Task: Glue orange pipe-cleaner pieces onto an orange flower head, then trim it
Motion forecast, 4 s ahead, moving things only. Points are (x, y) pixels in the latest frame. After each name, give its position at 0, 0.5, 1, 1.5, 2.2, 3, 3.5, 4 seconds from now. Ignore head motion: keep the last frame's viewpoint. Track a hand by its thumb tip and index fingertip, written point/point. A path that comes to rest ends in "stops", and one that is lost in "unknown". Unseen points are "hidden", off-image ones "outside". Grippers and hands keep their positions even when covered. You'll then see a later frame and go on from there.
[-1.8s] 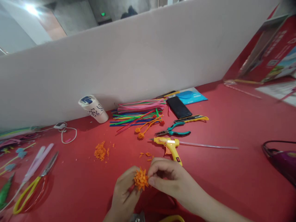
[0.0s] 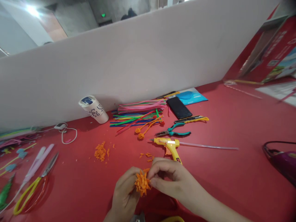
orange pipe-cleaner flower with stem: (142, 182) (129, 161) (130, 158) (130, 156) stops
yellow hot glue gun: (170, 146) (169, 145) (166, 143) (168, 153) (160, 165) (160, 166) (159, 166) hidden
left hand: (145, 181)/(151, 188) (133, 167)/(135, 176) (132, 164)/(135, 169) (133, 162)/(135, 165) (133, 162)/(136, 165) (133, 162)/(136, 165) (133, 162)/(136, 165) (131, 161)/(133, 164)
right hand: (151, 182)/(150, 186) (167, 150)/(173, 158) (169, 146)/(174, 152) (161, 167)/(160, 168) (154, 171)/(158, 173) (153, 171)/(157, 175) (153, 171)/(157, 176) unknown

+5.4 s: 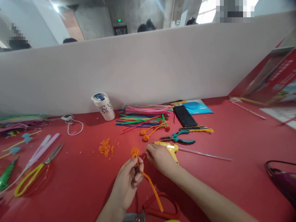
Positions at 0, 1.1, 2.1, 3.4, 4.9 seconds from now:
orange pipe-cleaner flower with stem: (136, 154) (142, 159) (145, 173) (148, 176) (150, 177)
small orange pipe-cleaner piece: (144, 157) (149, 163) (152, 172) hidden hidden
left hand: (139, 157)/(142, 162) (146, 164)/(147, 173) (146, 176)/(147, 186) (145, 178)/(152, 172) (146, 176)/(153, 167)
right hand: (147, 153)/(146, 152) (154, 162)/(152, 169) (152, 173)/(155, 177) (158, 165)/(161, 172) (155, 173)/(157, 175)

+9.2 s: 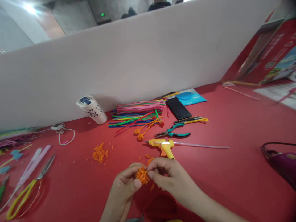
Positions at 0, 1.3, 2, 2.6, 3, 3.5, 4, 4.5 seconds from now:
orange pipe-cleaner flower with stem: (142, 176) (143, 180) (143, 183) (146, 171) (143, 180) (123, 167) (93, 153) (105, 156)
left hand: (140, 181)/(143, 168) (140, 182)/(141, 159) (147, 197)/(134, 163) (140, 181)/(140, 164) (143, 183)/(144, 169) (119, 168)/(121, 161) (89, 154)/(87, 151) (101, 158)/(101, 154)
right hand: (149, 172)/(149, 176) (151, 165)/(148, 168) (153, 185)/(146, 175) (163, 182)/(152, 172) (162, 185)/(150, 181) (166, 174)/(161, 175) (183, 154)/(175, 133) (180, 165)/(167, 143)

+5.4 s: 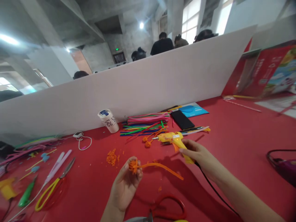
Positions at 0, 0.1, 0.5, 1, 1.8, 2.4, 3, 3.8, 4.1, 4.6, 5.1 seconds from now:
orange pipe-cleaner flower with stem: (135, 166) (135, 170) (136, 173) (140, 173) (140, 173) (140, 171) (138, 170) (139, 169) (141, 171) (140, 171) (142, 173)
yellow hot glue gun: (175, 140) (178, 147) (180, 175) (175, 183) (173, 178) (172, 172) (174, 151) stops
left hand: (130, 165)/(132, 160) (131, 168)/(134, 161) (132, 168)/(138, 164) (139, 166)/(144, 165) (138, 167)/(144, 166) (137, 166)/(142, 165) (134, 166)/(141, 165) (136, 164)/(139, 164) (138, 166)/(142, 165) (138, 168)/(139, 163) (142, 174)/(140, 166)
right hand: (178, 150)/(177, 147) (178, 158)/(178, 155) (177, 187)/(170, 175) (168, 194)/(177, 197) (168, 192)/(182, 199) (170, 187)/(181, 195) (175, 158)/(184, 167) (153, 166)/(151, 159) (156, 159)/(156, 161) (155, 176)/(154, 180) (154, 177)/(153, 181)

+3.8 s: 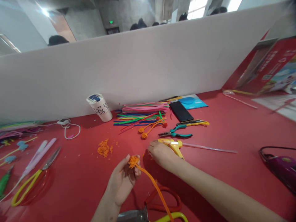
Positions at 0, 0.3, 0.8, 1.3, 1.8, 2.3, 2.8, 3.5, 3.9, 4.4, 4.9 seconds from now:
orange pipe-cleaner flower with stem: (134, 162) (136, 164) (137, 167) (140, 171) (140, 172) (139, 173) (134, 164) (140, 169) (141, 169) (139, 167) (134, 161)
left hand: (130, 157)/(135, 157) (133, 158)/(138, 158) (135, 165)/(136, 158) (140, 173)/(137, 162) (142, 174)/(138, 163) (139, 176)/(136, 164) (129, 158)/(133, 162) (137, 162)/(143, 165) (138, 163)/(143, 166) (134, 161)/(140, 163) (129, 159)/(134, 160)
right hand: (148, 158)/(146, 150) (152, 151)/(153, 153) (153, 171)/(152, 176) (152, 174)/(151, 178) (150, 174)/(150, 180) (147, 174)/(147, 180) (157, 158)/(158, 165) (147, 167)/(144, 167) (147, 165)/(146, 168) (151, 163)/(148, 160) (154, 160)/(150, 162)

